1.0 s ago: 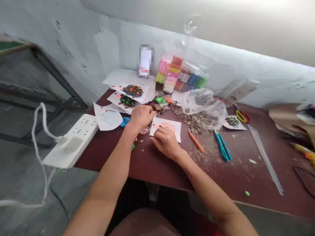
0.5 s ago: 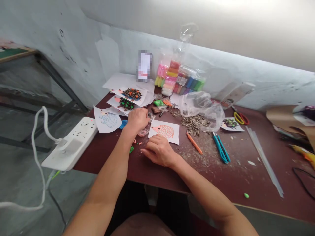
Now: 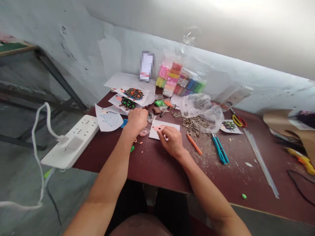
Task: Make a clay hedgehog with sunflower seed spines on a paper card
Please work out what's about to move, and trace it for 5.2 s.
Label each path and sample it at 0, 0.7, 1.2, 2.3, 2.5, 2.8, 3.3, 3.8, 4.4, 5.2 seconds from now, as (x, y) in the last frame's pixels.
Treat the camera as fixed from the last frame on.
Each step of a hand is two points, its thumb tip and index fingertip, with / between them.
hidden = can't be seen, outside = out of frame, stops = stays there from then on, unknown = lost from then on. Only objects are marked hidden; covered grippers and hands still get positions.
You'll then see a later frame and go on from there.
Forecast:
small bag of green clay: (159, 104) (159, 104) (159, 104) (159, 104) (159, 104) (159, 104) (158, 101) (163, 101) (180, 95) (166, 105)
left hand: (143, 117)/(145, 119) (148, 116)/(151, 119) (140, 104)/(146, 104) (143, 108)/(150, 100) (137, 101)/(144, 96) (132, 97)/(138, 93) (143, 107)/(151, 106) (143, 114)/(150, 111) (148, 107)/(153, 107) (154, 116)/(161, 114)
right hand: (158, 131)/(160, 138) (170, 112)/(167, 110) (170, 110)/(168, 110) (165, 112)/(163, 112) (164, 113)/(161, 113) (162, 110)/(161, 113) (160, 106)/(160, 107) (169, 100)/(166, 102) (186, 99)/(187, 99) unknown

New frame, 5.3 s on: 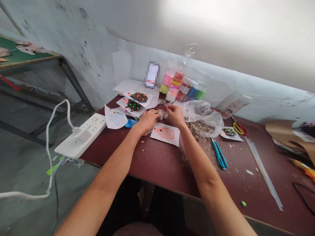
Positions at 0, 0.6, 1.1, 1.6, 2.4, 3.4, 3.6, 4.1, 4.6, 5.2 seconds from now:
small bag of green clay: (167, 109) (157, 114) (159, 114) (163, 116) (163, 115) (165, 111) (168, 114) (167, 109) (159, 109) (159, 109)
left hand: (156, 119)/(162, 117) (153, 114)/(160, 111) (159, 110)/(162, 108) (163, 116)/(162, 113) (162, 114)/(162, 110) (165, 115)/(164, 117) (167, 118)/(166, 121) (158, 107)/(159, 110) (153, 102)/(154, 106) (147, 98)/(149, 102)
right hand: (169, 109)/(167, 108) (171, 115)/(168, 115) (167, 105)/(163, 111) (168, 114)/(170, 117) (169, 115)/(171, 118) (163, 116)/(167, 118) (167, 114)/(171, 117) (169, 112)/(169, 109) (146, 120)/(144, 121) (139, 122)/(139, 124)

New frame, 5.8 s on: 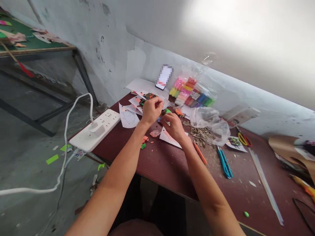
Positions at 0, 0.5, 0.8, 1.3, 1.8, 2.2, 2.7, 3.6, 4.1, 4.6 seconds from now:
small bag of blue clay: (159, 121) (173, 118) (173, 119) (175, 119) (175, 117) (174, 121) (174, 120) (177, 121) (174, 121) (172, 120)
left hand: (163, 102)/(164, 106) (176, 119)/(174, 117) (173, 121)/(174, 118) (175, 120)/(174, 116) (173, 118)/(172, 115) (174, 119)/(172, 119) (174, 120)/(173, 117) (175, 122)/(173, 123) (174, 122)/(172, 125) (171, 117)/(170, 118)
right hand: (161, 120)/(159, 123) (179, 118)/(178, 123) (176, 121)/(174, 122) (177, 121)/(178, 124) (177, 120)/(179, 123) (174, 121)/(174, 120) (172, 122)/(172, 120) (176, 121)/(175, 121) (171, 123)/(169, 121) (172, 122)/(172, 121)

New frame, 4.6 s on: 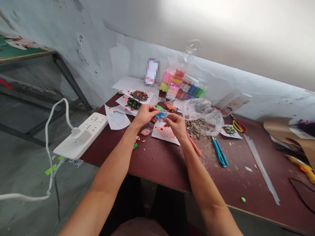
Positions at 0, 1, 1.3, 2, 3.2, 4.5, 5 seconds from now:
left hand: (161, 113)/(160, 113) (161, 112)/(161, 111) (161, 114)/(161, 114) (167, 112)/(163, 115) (163, 118)/(163, 120) (162, 115)/(163, 115) (160, 114)/(160, 109)

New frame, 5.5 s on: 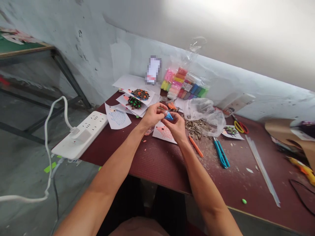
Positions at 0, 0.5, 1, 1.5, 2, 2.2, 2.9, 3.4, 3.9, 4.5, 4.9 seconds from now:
small bag of blue clay: (168, 116) (168, 115) (169, 116) (169, 118) (169, 118) (169, 118) (165, 119) (166, 118) (162, 113) (161, 115) (167, 119)
left hand: (164, 116)/(167, 110) (162, 116)/(163, 107) (166, 116)/(165, 113) (162, 116)/(166, 111) (168, 116)/(168, 112) (167, 115)/(167, 113) (165, 115)/(165, 114) (168, 112)/(168, 113) (164, 106)/(165, 109) (162, 113)/(163, 111) (167, 116)/(168, 113)
right hand: (160, 118)/(166, 115) (165, 117)/(166, 117) (165, 117)/(169, 117) (161, 118)/(165, 119) (163, 118)/(166, 115) (164, 118)/(166, 115) (167, 119)/(165, 118) (168, 116)/(168, 116) (175, 115)/(172, 113) (171, 118)/(172, 114) (172, 117)/(171, 119)

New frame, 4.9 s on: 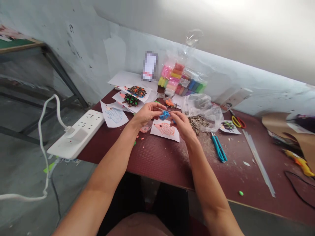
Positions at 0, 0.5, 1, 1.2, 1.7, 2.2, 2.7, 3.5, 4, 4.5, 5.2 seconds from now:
small bag of blue clay: (164, 115) (165, 116) (166, 121) (167, 122) (167, 120) (167, 118) (164, 116) (166, 118) (165, 117) (167, 117) (165, 119)
left hand: (164, 113)/(165, 110) (167, 111)/(167, 111) (172, 116)/(175, 114) (171, 115)/(176, 110) (168, 114)/(172, 108) (165, 109)/(167, 104) (167, 111)/(167, 107) (165, 111)/(168, 108) (168, 112)/(168, 106) (162, 116)/(167, 106) (167, 112)/(169, 107)
right hand: (169, 114)/(168, 116) (166, 117)/(168, 116) (169, 116)/(170, 116) (168, 115)/(169, 115) (165, 116)/(167, 116) (173, 113)/(175, 115) (172, 117)/(171, 117) (168, 116)/(170, 118) (170, 114)/(169, 118) (174, 116)/(174, 116) (168, 115)/(171, 119)

